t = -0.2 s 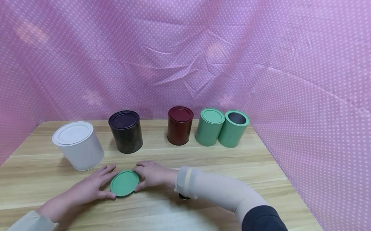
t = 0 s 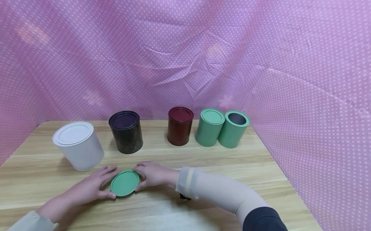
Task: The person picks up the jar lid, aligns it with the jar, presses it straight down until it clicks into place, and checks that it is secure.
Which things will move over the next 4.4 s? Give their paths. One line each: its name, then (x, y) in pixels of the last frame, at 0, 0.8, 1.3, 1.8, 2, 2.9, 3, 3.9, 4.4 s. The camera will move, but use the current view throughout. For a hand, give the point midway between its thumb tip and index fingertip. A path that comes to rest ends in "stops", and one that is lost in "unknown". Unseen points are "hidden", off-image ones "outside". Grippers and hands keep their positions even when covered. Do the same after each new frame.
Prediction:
round mint green jar lid: (125, 184) (132, 170) (144, 157) (161, 142) (169, 137) (208, 120) (214, 119) (236, 111) (240, 112)
left hand: (117, 183) (124, 170) (135, 156) (151, 142) (158, 136) (196, 119) (201, 118) (224, 109) (229, 111)
right hand: (131, 179) (138, 167) (151, 153) (168, 141) (175, 136) (214, 122) (219, 120) (240, 113) (244, 113)

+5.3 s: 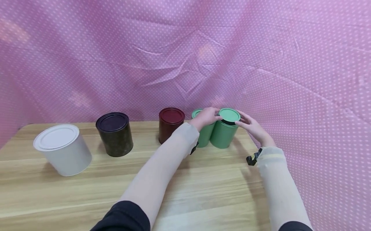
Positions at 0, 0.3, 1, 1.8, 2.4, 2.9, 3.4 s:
left hand: (219, 114) (219, 115) (218, 118) (218, 118) (216, 121) stops

